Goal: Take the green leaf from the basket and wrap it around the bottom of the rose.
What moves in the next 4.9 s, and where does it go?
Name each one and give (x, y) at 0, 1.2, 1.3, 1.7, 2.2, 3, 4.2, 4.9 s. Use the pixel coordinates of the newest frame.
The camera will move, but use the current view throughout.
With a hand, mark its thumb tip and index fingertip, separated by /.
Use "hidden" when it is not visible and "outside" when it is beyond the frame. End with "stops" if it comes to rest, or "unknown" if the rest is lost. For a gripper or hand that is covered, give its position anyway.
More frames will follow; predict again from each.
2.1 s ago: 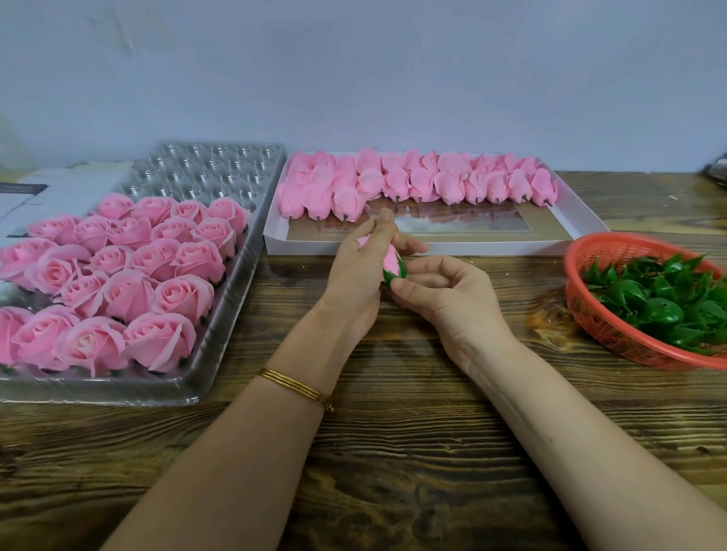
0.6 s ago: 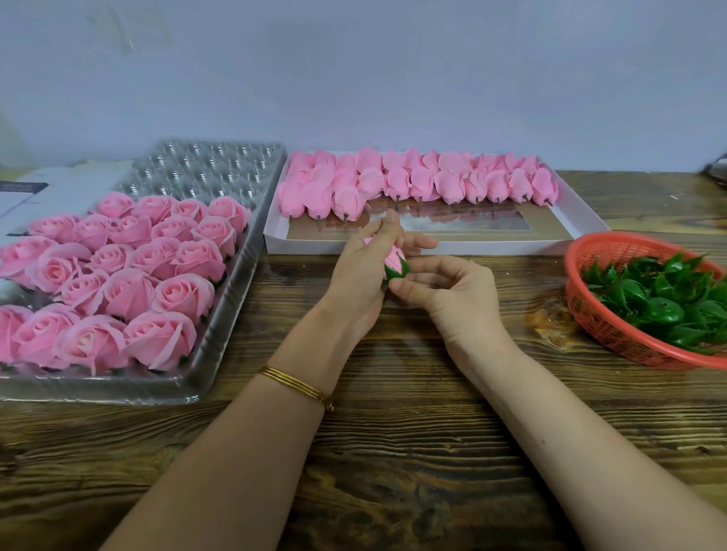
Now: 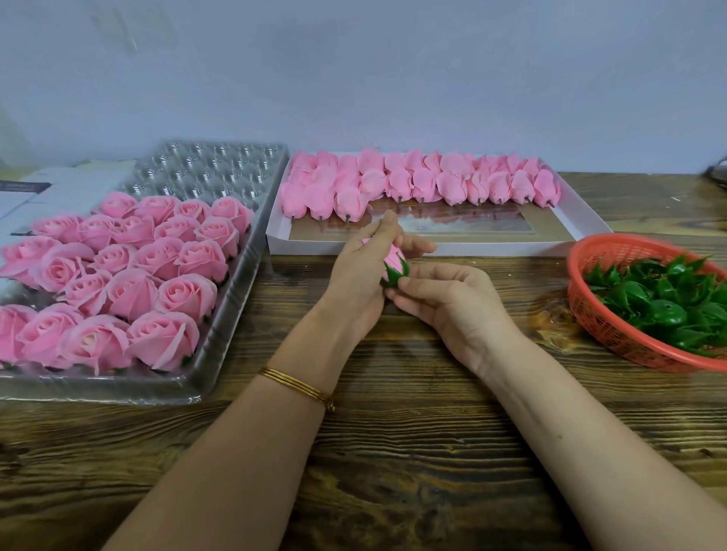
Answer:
pink rose with green calyx: (393, 260) (395, 260) (396, 260) (398, 265) (416, 240) (399, 246) (411, 264) (423, 266)
left hand: (393, 212)/(398, 245) (397, 213)/(404, 247) (400, 214)/(407, 249) (413, 224)/(418, 256) (437, 253)/(436, 251) (443, 255)/(452, 253) (442, 273)/(439, 261) (451, 286)/(445, 284)
right hand: (396, 286)/(391, 274) (393, 282)/(398, 262) (391, 282)/(396, 261) (392, 294)/(392, 272) (411, 273)/(417, 264) (398, 287)/(401, 253) (414, 255)/(417, 256) (434, 235)/(436, 240)

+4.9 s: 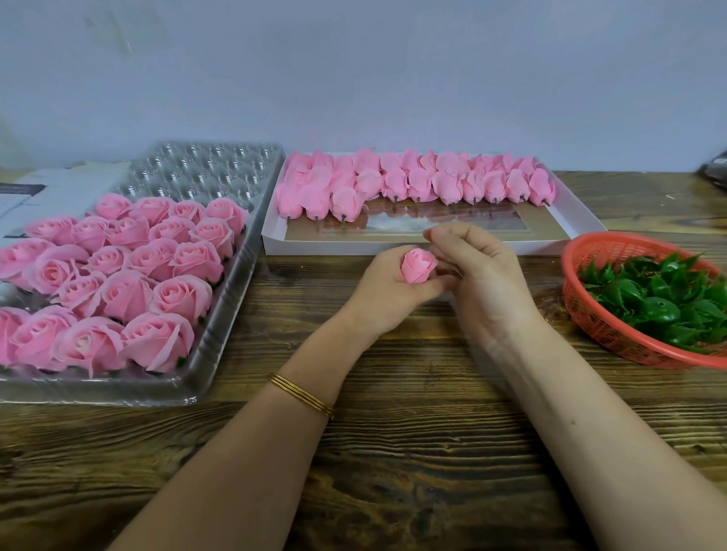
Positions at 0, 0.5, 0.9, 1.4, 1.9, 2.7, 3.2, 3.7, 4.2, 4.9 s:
pink rose with green calyx: (418, 266) (418, 275) (424, 261) (415, 258) (404, 251) (425, 268) (429, 263) (424, 261) (419, 264) (419, 255)
left hand: (446, 285)/(441, 283) (444, 302)/(451, 280) (437, 295)/(447, 284) (443, 286)/(442, 276) (438, 273)/(439, 263) (453, 297)/(450, 277) (441, 305)/(454, 288) (446, 298)/(452, 283) (452, 291)/(444, 276) (441, 296)/(444, 277)
right hand: (428, 235)/(431, 240) (407, 260)/(410, 255) (397, 266)/(396, 242) (410, 246)/(396, 226) (423, 241)/(404, 229) (430, 235)/(425, 243) (397, 262)/(407, 250) (398, 276)/(394, 237) (430, 266)/(407, 229) (404, 269)/(393, 246)

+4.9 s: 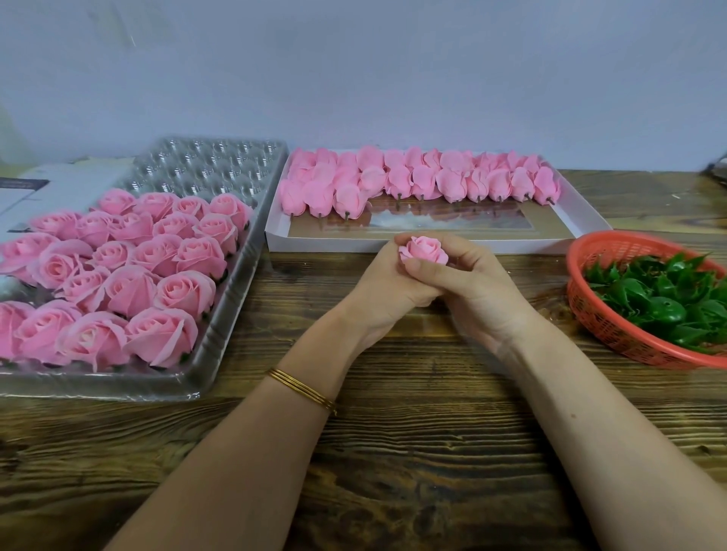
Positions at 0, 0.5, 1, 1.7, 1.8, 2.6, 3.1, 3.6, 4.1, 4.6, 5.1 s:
pink rose with green calyx: (424, 252) (420, 258) (423, 253) (427, 271) (425, 273) (430, 260) (426, 267) (424, 269) (419, 258) stops
left hand: (445, 294)/(448, 275) (452, 284)/(453, 266) (440, 283)/(428, 261) (454, 299)/(426, 259) (457, 295)/(437, 257) (449, 287)/(429, 263) (444, 291)/(424, 261) (449, 290)/(428, 260) (446, 287)/(422, 261) (448, 282)/(420, 249) (438, 285)/(419, 256)
right hand: (409, 267)/(398, 243) (435, 239)/(420, 218) (394, 256)/(389, 238) (431, 231)/(427, 240) (425, 237)/(422, 246) (396, 253)/(407, 251) (440, 233)/(449, 240) (421, 242)/(416, 254) (430, 229)/(405, 248) (430, 229)/(416, 243) (422, 245)/(413, 247)

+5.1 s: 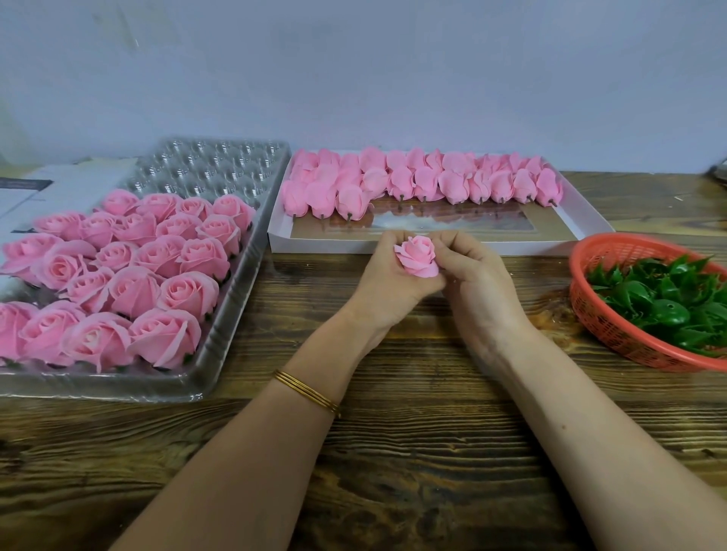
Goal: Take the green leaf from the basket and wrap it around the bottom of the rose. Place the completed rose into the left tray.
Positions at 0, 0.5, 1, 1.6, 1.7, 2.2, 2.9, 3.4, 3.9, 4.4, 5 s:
pink rose with green calyx: (417, 257) (403, 246) (389, 236) (397, 236) (396, 235) (398, 237) (411, 240) (408, 243) (418, 244) (419, 243) (375, 200)
left hand: (441, 287)/(421, 258) (435, 271)/(413, 245) (429, 248)/(405, 231) (437, 249)/(408, 226) (437, 246)/(408, 227) (436, 247)/(412, 225) (457, 262)/(451, 252) (443, 243)/(414, 216) (434, 251)/(418, 239) (429, 256)/(415, 247) (389, 215)/(383, 204)
right hand: (425, 247)/(416, 248) (441, 266)/(432, 245) (396, 284)/(399, 257) (394, 278)/(425, 246) (393, 276)/(425, 242) (397, 274)/(428, 239) (398, 270)/(410, 246) (396, 275)/(407, 257) (398, 287)/(419, 252) (404, 275)/(434, 249) (396, 268)/(433, 239)

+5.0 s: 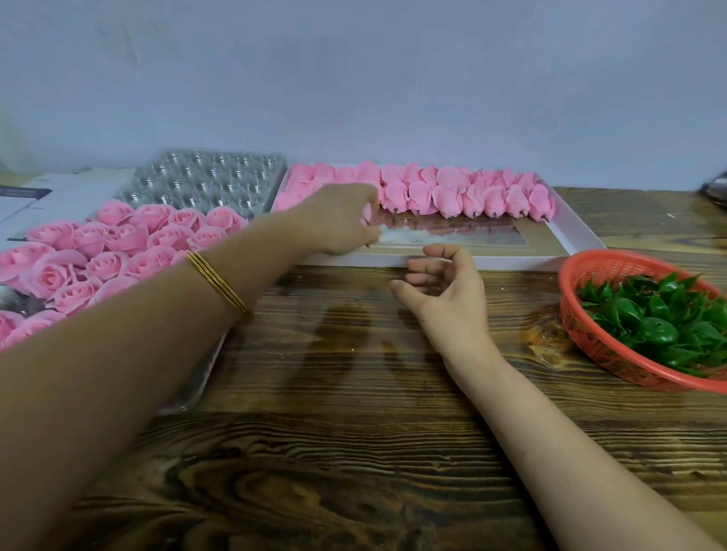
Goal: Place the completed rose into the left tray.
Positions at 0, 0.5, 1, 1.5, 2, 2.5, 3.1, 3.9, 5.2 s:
pink rose with green calyx: (367, 214) (247, 175) (254, 185) hidden hidden hidden hidden hidden hidden
left hand: (380, 228)/(375, 217) (254, 195)/(244, 194) (256, 212)/(247, 203) (254, 215)/(238, 217) (258, 206)/(240, 216) (277, 215)/(246, 226) (246, 216)/(239, 222) (253, 216)/(244, 229) (331, 192)/(325, 172)
right hand: (387, 282)/(423, 253) (399, 283)/(421, 254) (401, 286)/(419, 256) (401, 288)/(419, 258) (400, 290)/(416, 259) (399, 291)/(415, 259) (399, 291)/(415, 259) (399, 292)/(417, 259) (401, 296)/(408, 269)

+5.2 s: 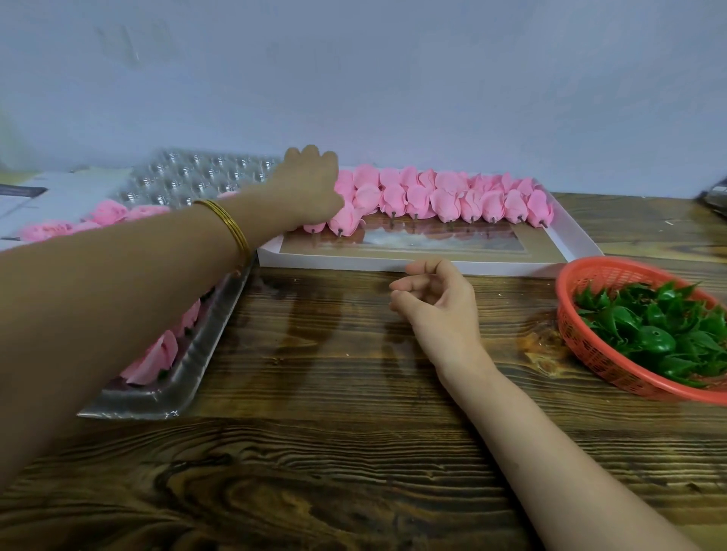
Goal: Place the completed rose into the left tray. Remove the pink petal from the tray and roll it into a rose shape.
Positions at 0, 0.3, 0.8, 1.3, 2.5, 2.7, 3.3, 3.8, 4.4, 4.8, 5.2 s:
pink rose bud: (344, 220) hidden hidden hidden (403, 247) (397, 253) (402, 257) (403, 258) (384, 268) (380, 272) (378, 271)
left hand: (328, 194)/(323, 174) (357, 219)/(344, 204) (364, 218)/(342, 191) (355, 217)/(345, 206) (405, 256)/(391, 255) (401, 263)/(391, 258) (398, 265)/(393, 259) (421, 275)/(397, 256) (423, 283)/(432, 276) stops
right hand: (397, 301)/(405, 274) (396, 298)/(402, 275) (393, 299)/(399, 275) (395, 300)/(399, 275) (417, 260)/(408, 263) (410, 263)/(405, 260) (406, 266)/(411, 257) (405, 266)/(413, 256) (405, 277)/(413, 258) (395, 282)/(390, 265) (391, 286)/(393, 262)

